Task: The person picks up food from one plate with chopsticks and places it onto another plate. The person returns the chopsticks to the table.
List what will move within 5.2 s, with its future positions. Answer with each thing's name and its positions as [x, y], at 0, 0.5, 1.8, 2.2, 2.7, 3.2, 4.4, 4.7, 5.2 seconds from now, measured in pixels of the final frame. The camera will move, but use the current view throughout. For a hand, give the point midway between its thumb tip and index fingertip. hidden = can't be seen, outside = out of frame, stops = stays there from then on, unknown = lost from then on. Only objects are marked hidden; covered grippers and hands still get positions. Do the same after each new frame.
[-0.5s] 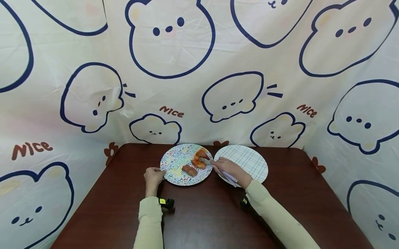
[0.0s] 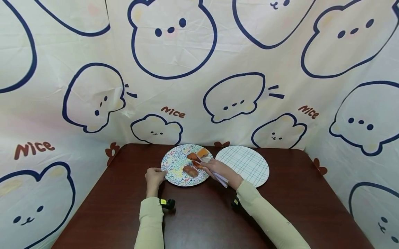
brown chicken drumstick piece: [193, 156] [188, 157] [186, 160] stops
pair of lavender chopsticks: [211, 172] [207, 172] [201, 170] [203, 170] [203, 169] [206, 169] [274, 164] [280, 168] [281, 174]
right hand: [198, 167] [193, 167] [189, 168] [193, 169] [192, 169] [196, 169] [258, 158] [266, 163] [269, 168]

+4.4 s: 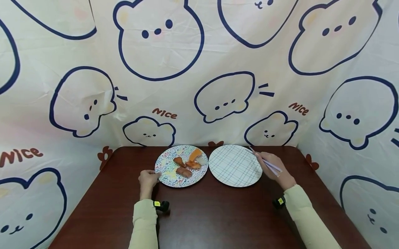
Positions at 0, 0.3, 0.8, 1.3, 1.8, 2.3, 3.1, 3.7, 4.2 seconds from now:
pair of lavender chopsticks: [266, 161] [272, 165] [273, 171] [275, 175] [272, 176] [269, 177] [275, 179] [282, 180] hidden
right hand: [250, 156] [258, 161] [262, 166] [265, 172] [267, 174] [267, 174] [270, 182] [278, 183] unknown

